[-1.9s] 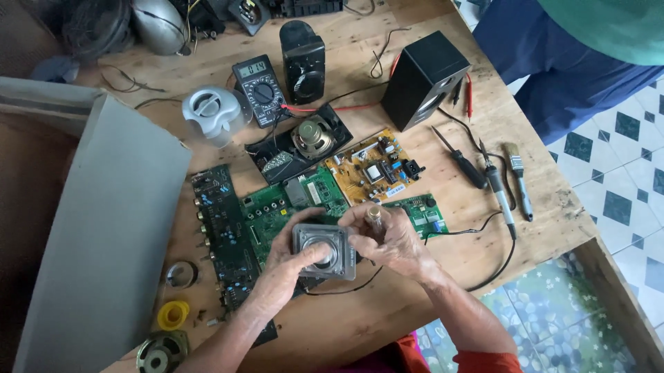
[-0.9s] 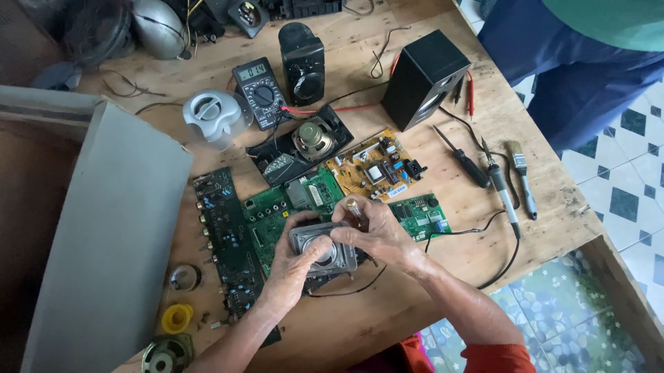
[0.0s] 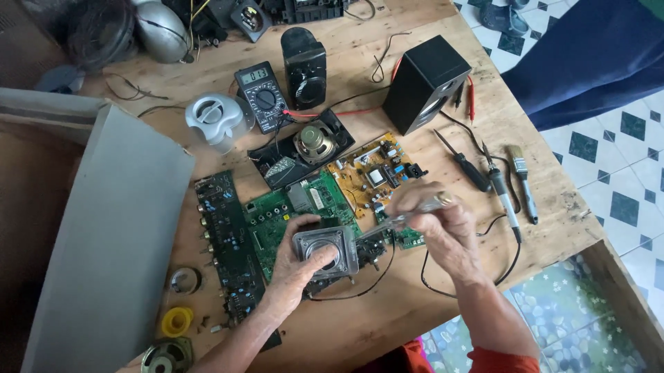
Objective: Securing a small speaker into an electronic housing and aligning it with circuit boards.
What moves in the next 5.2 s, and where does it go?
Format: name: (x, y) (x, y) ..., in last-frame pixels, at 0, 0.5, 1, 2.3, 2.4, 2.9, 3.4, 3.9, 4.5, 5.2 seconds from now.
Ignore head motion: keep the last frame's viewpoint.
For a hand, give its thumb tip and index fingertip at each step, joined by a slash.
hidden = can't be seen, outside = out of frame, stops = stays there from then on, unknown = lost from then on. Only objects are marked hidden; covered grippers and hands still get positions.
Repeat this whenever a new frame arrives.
small black cube speaker with silver face: (326, 251) (326, 253) (326, 254) (314, 248) (314, 248) (316, 249) (314, 249) (310, 248) stops
clear-handled tester screwdriver: (405, 216) (389, 212) (387, 213) (349, 266) (353, 270) (376, 237) (368, 242) (350, 270) (326, 247) hidden
left hand: (333, 253)/(318, 221) (334, 256)/(319, 223) (335, 256)/(319, 223) (327, 249)/(308, 225) (327, 248)/(308, 225) (327, 251)/(308, 223) (327, 252)/(305, 223) (322, 247)/(303, 224) (322, 245)/(300, 224) (329, 241)/(304, 215)
right hand: (417, 220)/(402, 211) (398, 211)/(386, 203) (393, 210)/(382, 204) (342, 269)/(341, 273) (348, 260)/(344, 277) (377, 247)/(393, 229) (372, 252)/(372, 247) (360, 263)/(344, 278) (336, 252)/(327, 258) (325, 257)/(316, 244)

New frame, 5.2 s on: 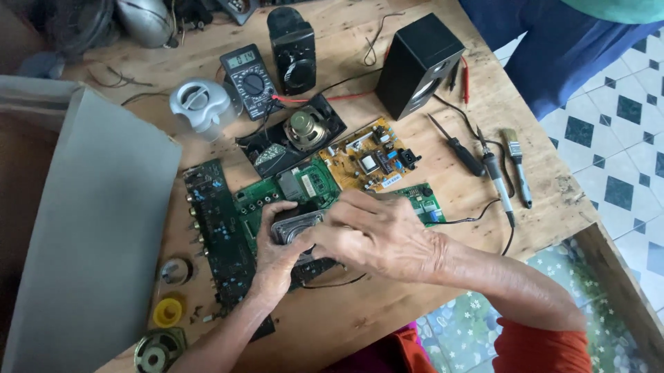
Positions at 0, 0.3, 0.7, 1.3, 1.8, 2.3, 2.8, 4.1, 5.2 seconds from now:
small black cube speaker with silver face: (299, 232) (299, 232) (299, 233) (300, 232) (301, 230) (304, 230) (314, 234) (312, 227) (311, 224)
clear-handled tester screwdriver: hidden hidden hidden (323, 218) (329, 217) (332, 219) (372, 218) (353, 222) (382, 220)
left hand: (322, 229)/(295, 203) (323, 232)/(295, 203) (319, 240)/(299, 212) (316, 236)/(297, 211) (317, 237)/(296, 211) (320, 240)/(299, 211) (331, 250)/(302, 211) (335, 248)/(300, 201) (341, 250)/(296, 197)
right hand: (313, 244)/(303, 230) (325, 237)/(313, 230) (330, 232)/(315, 237) (346, 238)/(312, 233) (346, 241)/(315, 236) (349, 234)/(324, 240) (355, 223)/(370, 201) (357, 224)/(353, 231) (388, 224)/(405, 202)

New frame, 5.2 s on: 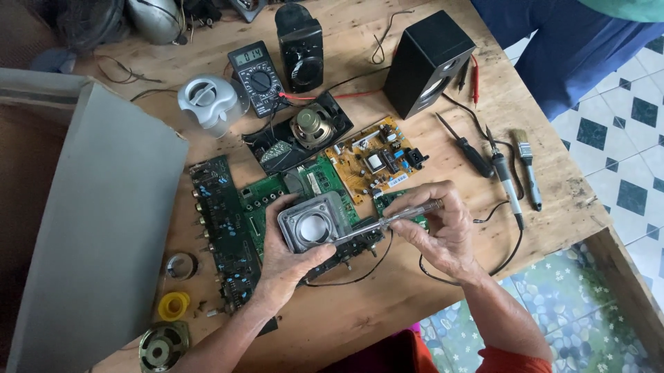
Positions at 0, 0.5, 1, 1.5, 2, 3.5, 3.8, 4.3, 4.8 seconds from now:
small black cube speaker with silver face: (314, 223) (312, 222) (304, 222) (296, 218) (287, 214) (286, 211) (283, 201) (295, 195) (298, 195)
clear-handled tester screwdriver: (386, 221) (384, 226) (370, 247) (365, 258) (350, 258) (345, 250) (342, 242) (357, 235) (363, 230)
left hand: (344, 250)/(300, 195) (332, 249)/(297, 199) (328, 241)/(288, 203) (318, 235)/(276, 201) (309, 229)/(267, 199) (306, 223)/(266, 199) (305, 217)/(263, 186) (317, 213)/(269, 179) (322, 214)/(272, 180)
right hand: (392, 225)/(411, 203) (390, 232)/(409, 213) (373, 264)/(385, 250) (377, 281)/(374, 270) (360, 265)/(358, 269) (351, 285)/(346, 266) (353, 258)/(347, 258) (377, 238)/(376, 238) (372, 234)/(387, 229)

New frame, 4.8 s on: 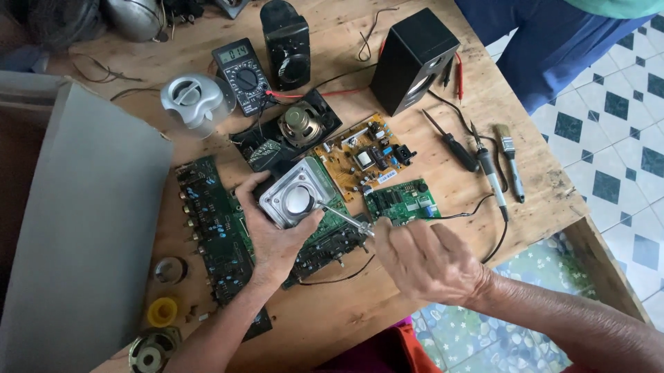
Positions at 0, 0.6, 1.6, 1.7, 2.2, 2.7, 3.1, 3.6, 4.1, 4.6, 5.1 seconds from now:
right hand: (372, 230)/(386, 225) (379, 235)/(373, 232) (369, 247)/(371, 238) (370, 244)/(371, 237) (364, 228)/(372, 215) (368, 230)/(369, 224) (369, 238)/(368, 226) (381, 218)/(364, 219) (378, 220)/(366, 225) (367, 240)/(360, 235) (372, 234)/(376, 230)

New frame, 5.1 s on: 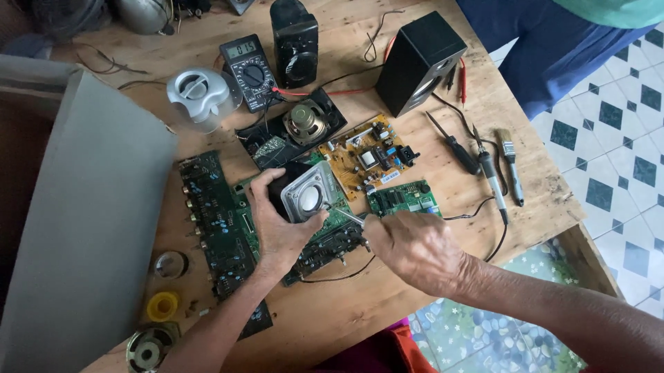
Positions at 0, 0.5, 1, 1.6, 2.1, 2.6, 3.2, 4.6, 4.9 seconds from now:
small black cube speaker with silver face: (303, 191) (306, 191) (306, 189) (338, 213) (319, 197) (300, 221) (316, 240) (362, 84) (362, 88)
clear-handled tester screwdriver: (361, 222) (367, 213) (367, 211) (394, 176) (374, 176) (361, 179) (397, 126) (338, 29) (339, 36)
left hand: (324, 209)/(279, 168) (324, 210)/(281, 170) (334, 208)/(290, 169) (350, 243)/(318, 174) (335, 228)/(291, 166) (305, 267)/(295, 173) (316, 284)/(323, 199) (366, 70)/(341, 65) (366, 76)/(340, 82)
right hand: (376, 231)/(381, 227) (376, 208)/(377, 217) (383, 218)/(383, 216) (394, 198)/(385, 198) (355, 204)/(354, 200) (347, 188)/(339, 223) (356, 146)/(346, 153) (353, 33)/(355, 36) (365, 43)/(357, 42)

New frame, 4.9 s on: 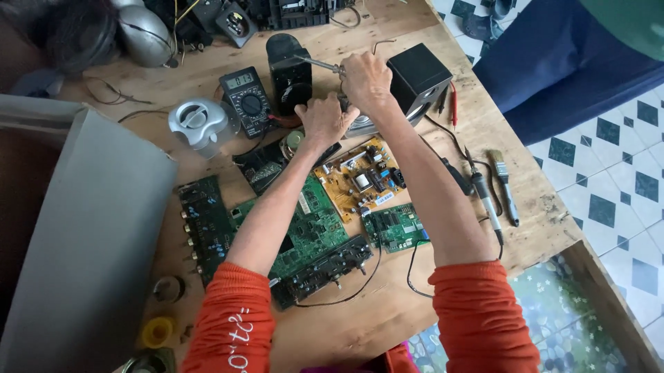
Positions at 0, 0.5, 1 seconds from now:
clear-handled tester screwdriver: (332, 67) (341, 56) (343, 32)
right hand: (357, 74)/(350, 73) (351, 68)/(354, 67) (348, 51)/(356, 34)

